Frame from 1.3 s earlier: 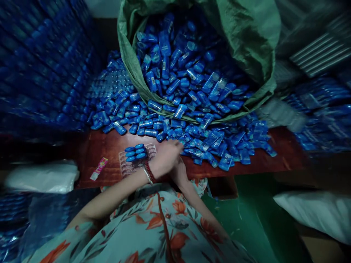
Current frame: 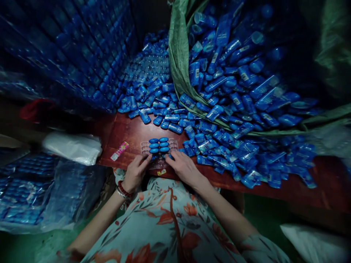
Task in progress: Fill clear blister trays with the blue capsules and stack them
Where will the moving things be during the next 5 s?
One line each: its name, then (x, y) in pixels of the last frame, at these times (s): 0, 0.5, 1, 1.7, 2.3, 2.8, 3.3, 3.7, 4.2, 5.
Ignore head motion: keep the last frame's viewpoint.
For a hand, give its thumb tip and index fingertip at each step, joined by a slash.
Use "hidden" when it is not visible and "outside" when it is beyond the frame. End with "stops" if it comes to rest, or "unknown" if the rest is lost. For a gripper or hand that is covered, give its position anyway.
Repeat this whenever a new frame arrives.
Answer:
clear blister tray: (159, 153) (159, 153) (159, 153) (159, 153) (159, 153) (159, 153) (159, 145) (158, 143) (155, 145) (155, 145)
blue capsule: (167, 155) (164, 153) (161, 148) stops
blue capsule: (152, 156) (154, 152) (153, 150) stops
blue capsule: hidden hidden (182, 157) (187, 161) (165, 156) (162, 153) (165, 149) (163, 150) (160, 152) (160, 152)
blue capsule: hidden hidden hidden (178, 131) (131, 133) (141, 152) (156, 154) (154, 153) stops
left hand: (146, 163)/(154, 155) (152, 159)/(158, 157) (152, 157)/(158, 151) (173, 130)/(177, 129) (131, 136)/(133, 134) (139, 156)/(138, 153) (149, 159)/(146, 150) (146, 158)/(147, 151) (154, 123)/(160, 120) (119, 138)/(105, 125)
right hand: (170, 160)/(164, 158) (164, 157)/(159, 154) (186, 158)/(179, 153) (190, 165)/(188, 160) (169, 159)/(163, 158) (164, 159)/(161, 149) (160, 162)/(154, 157) (151, 156)/(150, 155) (167, 132)/(161, 130) (185, 144)/(184, 135)

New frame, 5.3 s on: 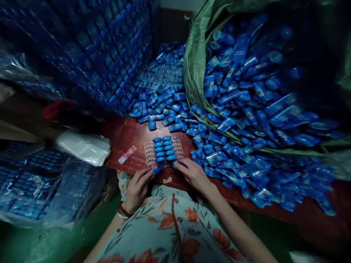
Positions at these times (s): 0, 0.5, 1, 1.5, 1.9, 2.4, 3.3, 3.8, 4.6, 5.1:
blue capsule: (177, 165) (168, 170) (168, 164) (166, 168) stops
blue capsule: (157, 170) (156, 166) (159, 161) (156, 166) stops
blue capsule: hidden hidden hidden hidden (179, 133) (183, 142) (180, 143) stops
blue capsule: hidden hidden hidden hidden (162, 125) (145, 129) (149, 140) stops
blue capsule: hidden hidden hidden hidden hidden (157, 127) (157, 127) (157, 127) (159, 127) (184, 151)
blue capsule: hidden hidden hidden hidden hidden hidden (146, 127) (146, 127) (148, 128) (135, 151)
left hand: (147, 178)/(153, 170) (151, 175)/(160, 166) (159, 175)/(165, 171) (166, 120)/(169, 114) (164, 125)/(164, 121) (148, 131)/(149, 127) (144, 142)/(151, 138) (150, 141)/(153, 142) (149, 132)/(151, 124) (132, 154)/(133, 149)
right hand: (180, 167)/(172, 165) (175, 174)/(168, 171) (168, 172)/(165, 167) (176, 127)/(175, 121) (182, 135)/(180, 127) (185, 144)/(182, 139) (183, 145)/(181, 143) (178, 142)/(174, 143) (156, 126)/(157, 120) (190, 154)/(190, 149)

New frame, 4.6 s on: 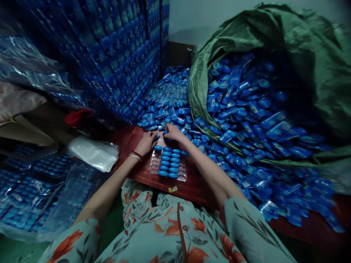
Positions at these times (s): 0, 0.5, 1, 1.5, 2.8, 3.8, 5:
blue capsule: (166, 137) (191, 160) (185, 158) stops
blue capsule: (156, 137) (146, 157) (158, 153) hidden (158, 151) stops
blue capsule: hidden hidden hidden hidden (188, 138) (182, 163) (185, 159)
blue capsule: hidden hidden hidden hidden (154, 136) (155, 158) (158, 154)
blue capsule: hidden hidden hidden hidden (177, 132) (177, 132) (172, 142)
blue capsule: hidden hidden hidden hidden (161, 134) (161, 134) (138, 156)
left hand: (157, 141)/(159, 134) (143, 160)/(143, 155) (154, 157)/(162, 153) (153, 155)/(159, 155) (152, 137)/(157, 130) (156, 163)/(163, 160) (139, 158)/(140, 153)
right hand: (164, 135)/(165, 130) (198, 162)/(197, 158) (188, 161)/(181, 159) (187, 161)/(180, 158) (188, 137)/(186, 119) (183, 166)/(180, 166) (171, 148)/(169, 139)

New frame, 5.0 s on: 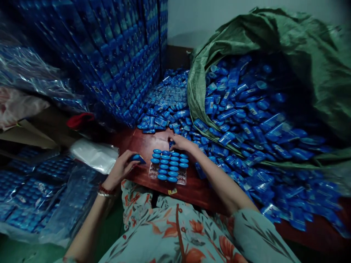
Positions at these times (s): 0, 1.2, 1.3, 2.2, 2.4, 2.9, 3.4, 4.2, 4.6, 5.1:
blue capsule: (171, 144) (184, 165) stops
blue capsule: (137, 158) (156, 162) (156, 162) (155, 159) stops
blue capsule: hidden hidden hidden hidden (206, 157) (191, 172) (183, 172) (181, 169) stops
blue capsule: hidden hidden hidden hidden hidden (144, 143) (152, 165) stops
left hand: (138, 160)/(139, 155) (151, 168)/(159, 165) (152, 166)/(160, 164) (187, 142)/(186, 134) (190, 139)/(187, 135) (143, 146)/(142, 140) (145, 169)/(152, 162) (151, 176)/(161, 167) (200, 182)/(204, 183) (202, 168)/(201, 162)
right hand: (171, 150)/(168, 140) (192, 170)/(182, 165) (192, 169)/(182, 165) (199, 154)/(201, 152) (208, 162)/(207, 156) (195, 178)/(187, 173) (189, 175)/(183, 171) (210, 179)/(203, 171) (224, 175)/(219, 168) (222, 170)/(215, 163)

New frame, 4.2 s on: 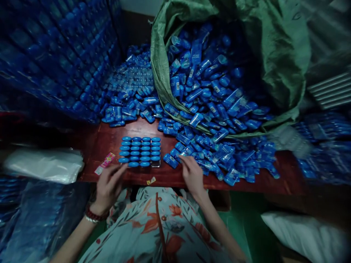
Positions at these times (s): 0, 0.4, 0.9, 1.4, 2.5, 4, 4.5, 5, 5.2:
blue capsule: hidden hidden (192, 147) (188, 164) (154, 163) hidden hidden hidden hidden
blue capsule: hidden hidden hidden (174, 183) (122, 165) hidden hidden hidden hidden
left hand: (122, 175)/(129, 164) (174, 168)/(179, 167) (176, 153)/(175, 147) (165, 182)/(171, 178) (121, 170)/(128, 170) unknown
right hand: (183, 162)/(176, 156) (195, 155)/(191, 150) (194, 151)/(187, 146) (191, 157)/(188, 152) (155, 168)/(148, 167) unknown

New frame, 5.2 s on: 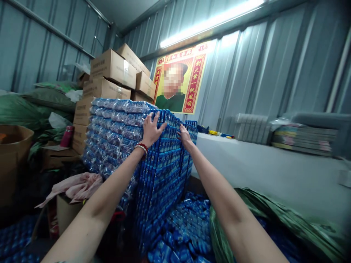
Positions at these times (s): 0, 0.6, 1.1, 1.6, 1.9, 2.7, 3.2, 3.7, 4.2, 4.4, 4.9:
clear blister tray: hidden hidden hidden (187, 225) (186, 225) outside outside outside stops
left hand: (166, 123)/(159, 112) (165, 125)/(157, 114) (168, 130)/(160, 118) (178, 230)/(182, 228) (182, 230)/(180, 231) outside outside outside outside outside outside
right hand: (180, 124)/(179, 122) (167, 128)/(169, 125) (190, 152)/(188, 145) outside unknown

